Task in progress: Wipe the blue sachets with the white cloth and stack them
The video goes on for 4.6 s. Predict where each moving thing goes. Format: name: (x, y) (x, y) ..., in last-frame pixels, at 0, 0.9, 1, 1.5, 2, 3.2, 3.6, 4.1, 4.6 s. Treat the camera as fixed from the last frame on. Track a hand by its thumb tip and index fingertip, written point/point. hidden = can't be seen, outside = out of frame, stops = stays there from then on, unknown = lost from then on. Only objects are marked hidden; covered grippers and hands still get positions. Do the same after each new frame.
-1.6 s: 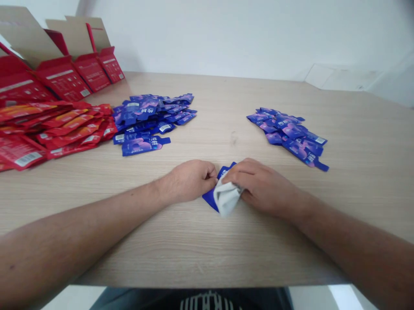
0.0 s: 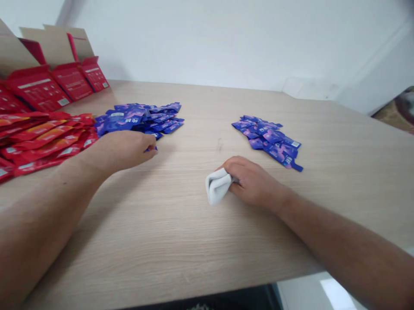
white cloth: (217, 185) (284, 140) (282, 142) (279, 145) (255, 161) (232, 185) (212, 212) (261, 172) (255, 162)
blue sachet: (243, 127) (243, 127) (243, 127) (243, 127) (239, 140) (209, 145) (209, 145) (213, 146) (204, 201)
blue sachet: hidden hidden hidden hidden (241, 159) (211, 174) (215, 169) (258, 148) hidden
blue sachet: hidden hidden hidden hidden (256, 177) (224, 205) (238, 176) hidden hidden
left hand: (157, 153)/(150, 153) (172, 163)/(165, 166) (172, 164)/(165, 166) (173, 164)/(166, 166) (177, 166)/(169, 169) (200, 175)/(211, 159) (196, 166)/(199, 148) (209, 153)/(212, 135) (204, 191)/(210, 197)
right hand: (228, 182)/(221, 180) (280, 138)/(284, 134) (278, 140)/(281, 138) (275, 142)/(278, 144) (251, 159)/(251, 157) (230, 197)/(222, 184) (216, 219)/(212, 207) (256, 170)/(259, 169) (252, 162)/(249, 156)

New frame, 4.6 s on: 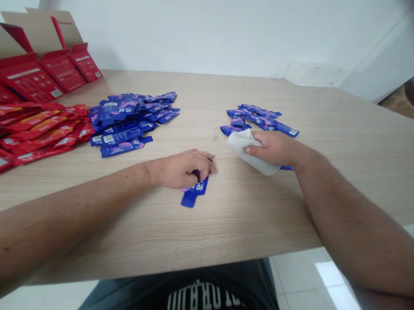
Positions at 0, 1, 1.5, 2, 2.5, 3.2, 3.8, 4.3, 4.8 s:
white cloth: (249, 150) (210, 152) (191, 164) (186, 171) (201, 149) (197, 147) (205, 154) (203, 161) (207, 159)
blue sachet: (196, 187) (189, 174) (177, 177) (179, 172) (182, 167) (181, 166) (178, 163) (174, 162) (180, 189)
left hand: (197, 178)/(203, 183) (172, 204)/(180, 193) (169, 203)/(176, 194) unknown
right hand: (246, 150)/(244, 145) (208, 158)/(210, 149) (193, 165)/(199, 163) (191, 168)/(197, 165) (198, 154)/(204, 152) (192, 151)/(197, 149) (202, 153)/(207, 153) (195, 155)/(195, 153) (199, 153)/(200, 150)

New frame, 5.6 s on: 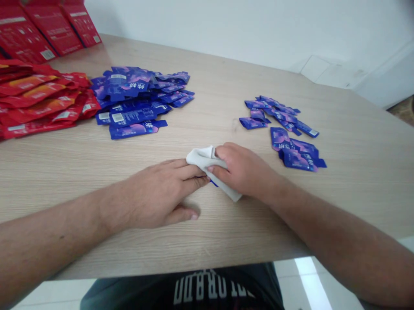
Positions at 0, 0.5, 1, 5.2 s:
white cloth: (210, 167) (227, 151) (239, 139) (209, 161)
blue sachet: (213, 180) (220, 166) (223, 161) (210, 171)
right hand: (217, 161)/(221, 157) (228, 151)/(232, 148) (236, 139)/(240, 136) (217, 154)/(222, 149)

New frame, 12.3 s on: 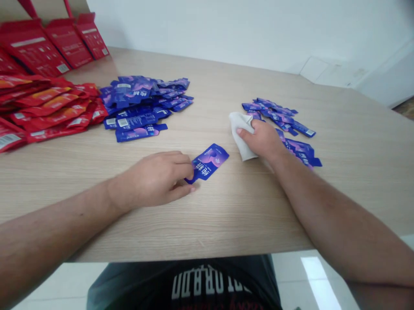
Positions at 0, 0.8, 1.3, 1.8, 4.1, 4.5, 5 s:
white cloth: (241, 134) (239, 138) (238, 140) (237, 141) (220, 167) (207, 196) (214, 186)
blue sachet: hidden (211, 164) (166, 122) (120, 81) (124, 90) stops
blue sachet: (279, 134) (279, 134) (279, 134) (279, 134) (205, 181) (201, 181) (205, 182)
right hand: (236, 130)/(243, 130) (236, 132)/(242, 133) (235, 133)/(240, 136) (233, 135)/(237, 135) (233, 161)/(228, 158) (221, 183)/(212, 184) (228, 175)/(216, 176)

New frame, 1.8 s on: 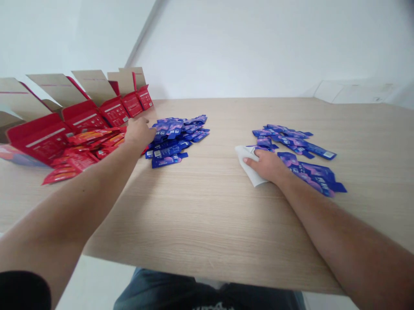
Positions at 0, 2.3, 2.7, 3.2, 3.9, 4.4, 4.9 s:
white cloth: (249, 164) (228, 189) (218, 216) (225, 207) (226, 214) (238, 190) (237, 194)
blue sachet: (288, 158) (217, 201) (214, 201) (217, 202) (219, 200) (226, 200) (223, 204)
left hand: (160, 127)/(152, 124) (229, 187)/(224, 188) (227, 188)/(226, 192) stops
right hand: (244, 159)/(249, 159) (239, 183)/(235, 181) (230, 204)/(223, 205) (238, 197)/(227, 197) (242, 196)/(229, 197) (247, 189)/(236, 188) (250, 189)/(242, 190)

